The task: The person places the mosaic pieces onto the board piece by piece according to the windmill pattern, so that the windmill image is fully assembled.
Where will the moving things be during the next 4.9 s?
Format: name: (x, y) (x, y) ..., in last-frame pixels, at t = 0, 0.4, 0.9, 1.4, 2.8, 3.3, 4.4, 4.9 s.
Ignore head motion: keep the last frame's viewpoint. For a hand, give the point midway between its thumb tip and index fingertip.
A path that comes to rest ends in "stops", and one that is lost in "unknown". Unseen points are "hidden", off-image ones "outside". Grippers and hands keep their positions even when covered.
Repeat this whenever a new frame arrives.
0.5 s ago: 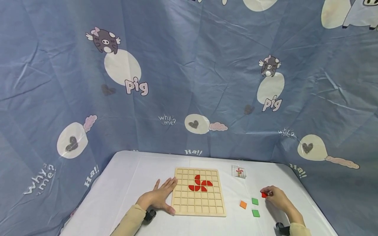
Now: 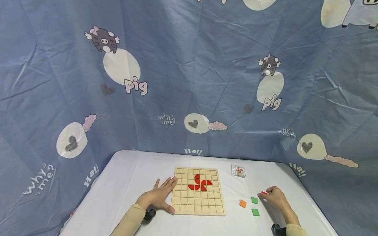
red quarter-circle mosaic piece: (265, 193) (264, 194) (264, 193) (259, 192) (205, 194) stops
right hand: (260, 193) (259, 195) (259, 195) (254, 194) (201, 195) (199, 196) (200, 194) (208, 193)

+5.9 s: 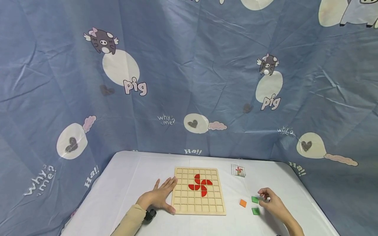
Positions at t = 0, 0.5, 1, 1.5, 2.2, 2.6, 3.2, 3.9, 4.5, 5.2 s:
green square mosaic piece: (255, 199) (255, 199) (255, 200) (250, 193) (213, 185) (202, 191) (198, 195) stops
right hand: (254, 197) (252, 200) (252, 201) (246, 194) (209, 185) (199, 191) (194, 195) (193, 194) (197, 191) (226, 188)

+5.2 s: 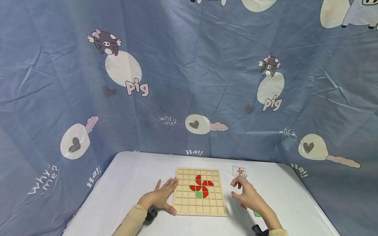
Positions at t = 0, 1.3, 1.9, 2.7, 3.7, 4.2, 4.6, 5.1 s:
orange square mosaic piece: (243, 206) (243, 203) (233, 194) (202, 198) (198, 201) stops
right hand: (227, 189) (240, 204) (228, 195) (198, 198) (194, 202) stops

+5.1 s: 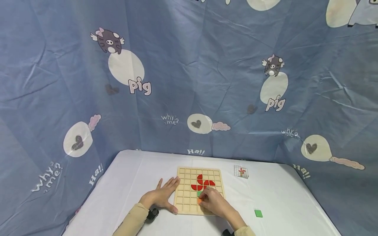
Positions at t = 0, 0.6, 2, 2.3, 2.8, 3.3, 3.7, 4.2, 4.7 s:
green square mosaic piece: (259, 213) (259, 213) (259, 213) (258, 213) (258, 212) (250, 206) (231, 199) (208, 202) (201, 206)
right hand: (195, 201) (209, 194) (255, 212) (254, 212) (254, 213) (247, 207) (227, 199) (205, 202) (196, 207)

